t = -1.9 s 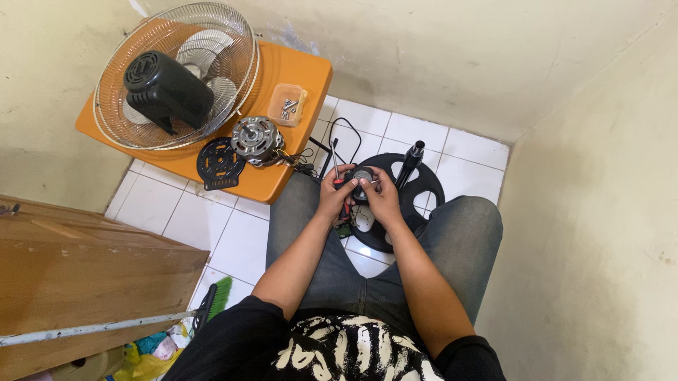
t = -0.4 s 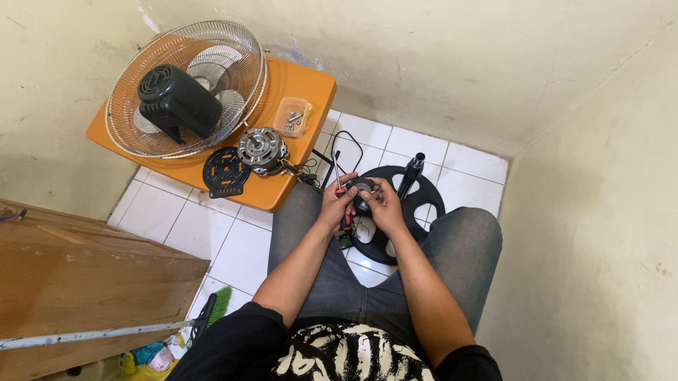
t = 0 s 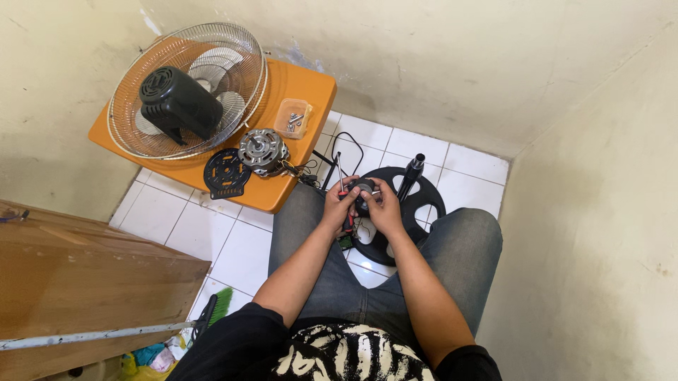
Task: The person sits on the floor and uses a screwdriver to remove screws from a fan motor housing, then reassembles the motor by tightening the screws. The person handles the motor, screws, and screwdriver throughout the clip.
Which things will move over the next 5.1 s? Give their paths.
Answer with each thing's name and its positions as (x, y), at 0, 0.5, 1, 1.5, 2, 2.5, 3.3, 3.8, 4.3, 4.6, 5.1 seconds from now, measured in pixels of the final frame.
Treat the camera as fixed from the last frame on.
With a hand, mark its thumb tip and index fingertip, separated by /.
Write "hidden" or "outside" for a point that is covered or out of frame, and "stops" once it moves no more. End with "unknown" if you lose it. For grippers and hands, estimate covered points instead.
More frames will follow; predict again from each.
small black cylindrical motor housing: (362, 192) (362, 192) (367, 187) (353, 164) (334, 134) (336, 143) (339, 144) (345, 148) (382, 171) (372, 194) (367, 191)
red-handled screwdriver: (342, 192) (345, 189) (343, 190) (315, 150) (285, 109) (291, 114) (288, 113) (281, 98) (343, 165) (342, 215) (344, 208)
left hand: (358, 188)/(359, 178) (356, 189)/(359, 180) (358, 187)/(356, 184) (326, 151)/(323, 141) (294, 112)/(293, 109) (295, 109)/(294, 110) (292, 110)/(292, 108) (292, 100)/(288, 97) (362, 168)/(360, 160) (355, 209)/(357, 202) (355, 202)/(357, 193)
right hand: (362, 193)/(367, 181) (360, 193)/(365, 182) (365, 189)/(371, 178) (353, 167)/(357, 157) (332, 136)/(337, 133) (335, 143)/(341, 140) (338, 146)/(344, 143) (345, 149)/(351, 145) (382, 174)/(389, 167) (372, 196)/(380, 183) (365, 197)/(373, 183)

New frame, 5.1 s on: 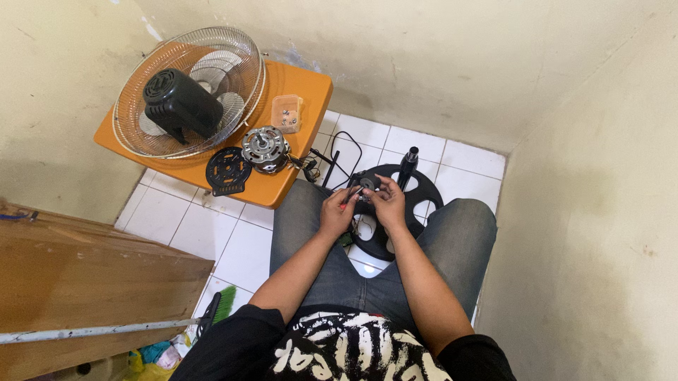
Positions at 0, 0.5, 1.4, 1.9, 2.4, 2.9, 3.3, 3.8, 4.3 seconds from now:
small black cylindrical motor housing: (368, 185) (363, 184) (364, 186) (363, 185) (360, 185) (358, 187) (358, 185) (380, 173) (370, 178)
right hand: (365, 191)/(373, 177) (362, 192)/(370, 177) (361, 194)/(369, 178) (362, 193)/(370, 177) (362, 195)/(365, 178) (360, 199)/(362, 179) (361, 195)/(364, 179) (380, 184)/(387, 170) (370, 187)/(379, 171)

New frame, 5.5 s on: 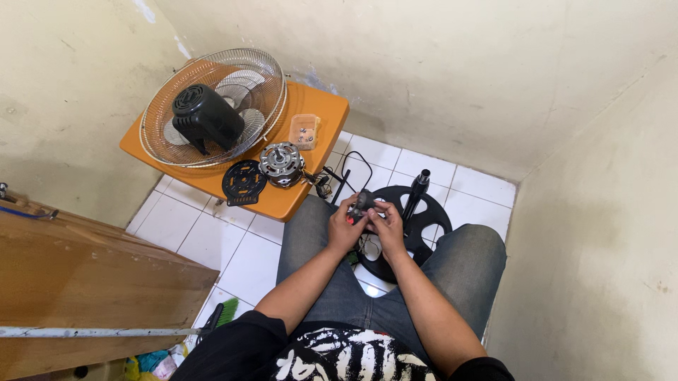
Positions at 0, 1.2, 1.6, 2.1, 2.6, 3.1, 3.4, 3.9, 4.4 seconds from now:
small black cylindrical motor housing: (363, 202) (358, 203) (354, 197) hidden hidden hidden (358, 184) (366, 188) (371, 205)
red-handled screwdriver: (351, 217) (344, 221) (342, 219) (345, 212) (348, 209) (349, 205) (347, 203) (350, 209) (355, 230)
silver screw: hidden hidden hidden hidden hidden hidden (318, 133) (400, 207) (386, 213)
left hand: (368, 215)/(357, 196) (358, 205)/(353, 203) (355, 198)/(350, 199) (360, 195)/(359, 188) (360, 190)/(360, 187) (360, 188)/(361, 183) (362, 183)/(358, 184) (367, 189)/(361, 187) (371, 207)/(365, 207)
right hand: (372, 212)/(374, 205) (363, 218)/(365, 200) (362, 200)/(364, 187) (310, 145)/(310, 139) (311, 137)/(312, 135) (307, 132)/(307, 128) (318, 134)/(320, 125) (404, 207)/(404, 204) (396, 210)/(395, 204)

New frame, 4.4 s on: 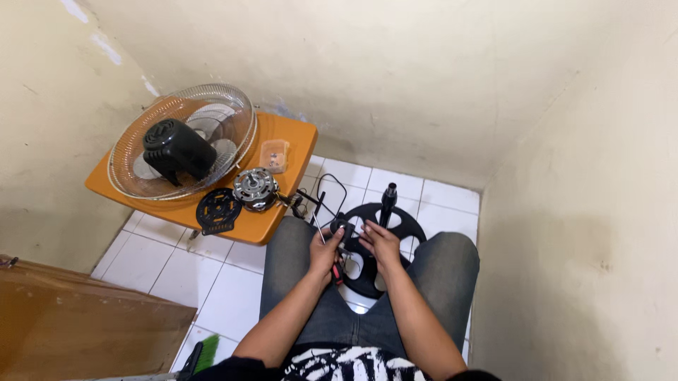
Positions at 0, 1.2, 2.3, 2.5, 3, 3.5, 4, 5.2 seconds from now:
red-handled screwdriver: (329, 255) (323, 240) stops
left hand: (342, 231)/(337, 231) (345, 235)/(334, 231) (345, 238)/(334, 231) (347, 239)/(336, 230) (348, 238)/(334, 231) (349, 241)/(336, 231) (351, 242)/(334, 227) (346, 238)/(334, 233)
right hand: (368, 230)/(366, 224) (352, 234)/(351, 232) (354, 235)/(352, 230) stops

